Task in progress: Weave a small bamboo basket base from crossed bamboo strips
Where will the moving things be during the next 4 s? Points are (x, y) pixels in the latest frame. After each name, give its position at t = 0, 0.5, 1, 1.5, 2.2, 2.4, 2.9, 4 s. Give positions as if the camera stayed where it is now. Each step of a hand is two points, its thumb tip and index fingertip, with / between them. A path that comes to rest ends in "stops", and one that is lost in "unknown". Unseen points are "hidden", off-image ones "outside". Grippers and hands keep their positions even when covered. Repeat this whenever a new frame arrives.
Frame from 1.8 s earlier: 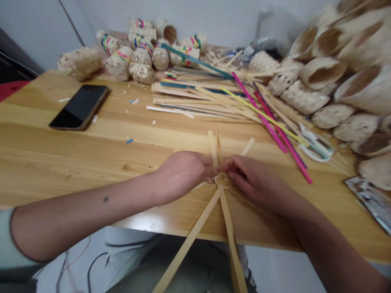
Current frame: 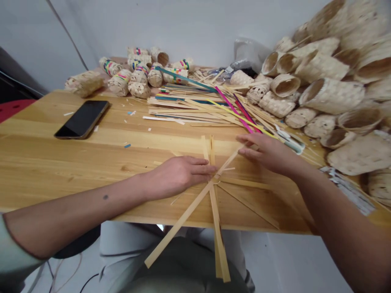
right hand: (242, 150)/(238, 141) (243, 156)/(249, 157) (234, 163)/(233, 164) (228, 163)/(232, 173) (228, 161)/(234, 169) (231, 162)/(232, 170) (236, 170)/(232, 174) (230, 175)/(232, 181)

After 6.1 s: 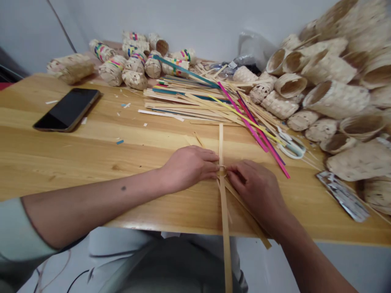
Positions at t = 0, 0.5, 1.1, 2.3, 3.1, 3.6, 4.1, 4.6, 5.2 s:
right hand: (231, 169)/(230, 175) (232, 175)/(228, 177) (232, 174)/(229, 175) (225, 179)/(224, 175) (224, 182)/(223, 177) (224, 182)/(223, 177) (230, 182)/(222, 173) (232, 194)/(223, 183) (205, 234)/(201, 236)

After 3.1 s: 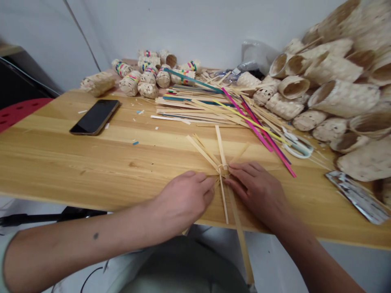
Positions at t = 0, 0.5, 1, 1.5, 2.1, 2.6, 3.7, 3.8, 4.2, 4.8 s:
left hand: (206, 197)/(208, 197) (209, 185)/(211, 191) (208, 179)/(223, 185) (208, 179)/(224, 185) (208, 180)/(222, 186) (209, 181)/(219, 186) (218, 185)/(219, 184) stops
right hand: (228, 178)/(228, 175) (228, 178)/(227, 174) (234, 178)/(227, 171) (236, 189)/(227, 178) (210, 223)/(206, 225) (253, 220)/(249, 221) (213, 217)/(223, 209) (212, 216)/(229, 212) (231, 207)/(231, 215) (261, 179)/(256, 185)

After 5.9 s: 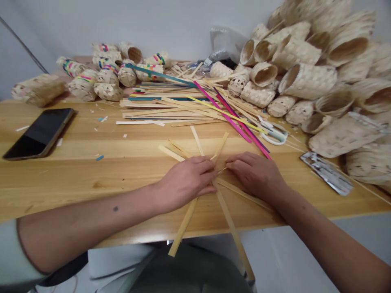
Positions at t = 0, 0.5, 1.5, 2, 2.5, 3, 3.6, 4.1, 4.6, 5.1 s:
left hand: (220, 192)/(216, 177) (220, 188)/(214, 181) (210, 184)/(214, 158) (213, 187)/(211, 168) (212, 186)/(212, 166) (213, 187)/(212, 167) (213, 187)/(213, 166) (214, 187)/(213, 167) stops
right hand: (233, 168)/(229, 170) (235, 167)/(230, 169) (217, 159)/(217, 160) (215, 159)/(215, 161) (214, 160)/(217, 163) (215, 161)/(212, 162) (218, 161)/(220, 168) (217, 164)/(219, 171) (228, 165)/(217, 165) (252, 195)/(248, 192)

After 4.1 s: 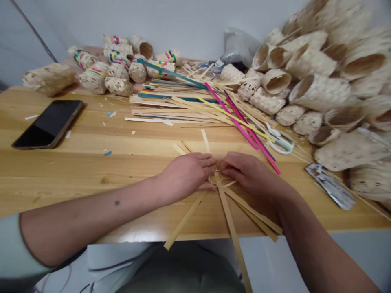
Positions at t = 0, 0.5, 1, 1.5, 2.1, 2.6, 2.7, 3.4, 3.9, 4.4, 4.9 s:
left hand: (219, 191)/(218, 171) (217, 187)/(221, 172) (218, 189)/(220, 173) (221, 192)/(219, 175) (221, 186)/(219, 174) (221, 185)/(219, 175) (221, 185)/(219, 175) (221, 184)/(219, 176) (220, 183)/(218, 176) (222, 185)/(219, 174) (222, 187)/(219, 174)
right hand: (224, 169)/(225, 176) (236, 171)/(224, 170) (257, 203)/(252, 199) (258, 212)/(257, 213) (256, 218)/(241, 209) (244, 202)/(237, 198) (245, 202)/(236, 194) (246, 193)/(238, 185) (239, 192)/(241, 198) (235, 196)/(237, 194) (237, 193)/(234, 197)

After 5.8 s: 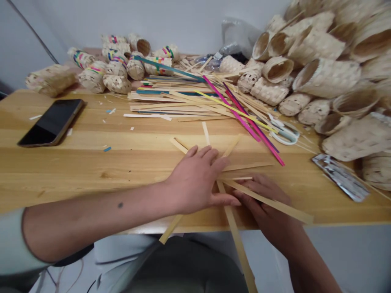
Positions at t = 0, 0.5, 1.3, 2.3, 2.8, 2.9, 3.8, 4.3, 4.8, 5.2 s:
left hand: (240, 203)/(228, 161) (224, 199)/(224, 164) (223, 200)/(226, 166) (222, 202)/(231, 172) (223, 202)/(231, 173) (223, 202)/(231, 173) (222, 203)/(226, 162) (221, 201)/(228, 171) (217, 202)/(221, 192) (215, 201)/(219, 192)
right hand: (238, 188)/(234, 193) (235, 188)/(231, 190) (249, 200)/(251, 209) (256, 201)/(247, 196) (235, 193)/(239, 197) (232, 195)/(236, 200) (231, 164)/(236, 172) (232, 165)/(231, 170) (232, 164)/(233, 170) (231, 162)/(233, 167)

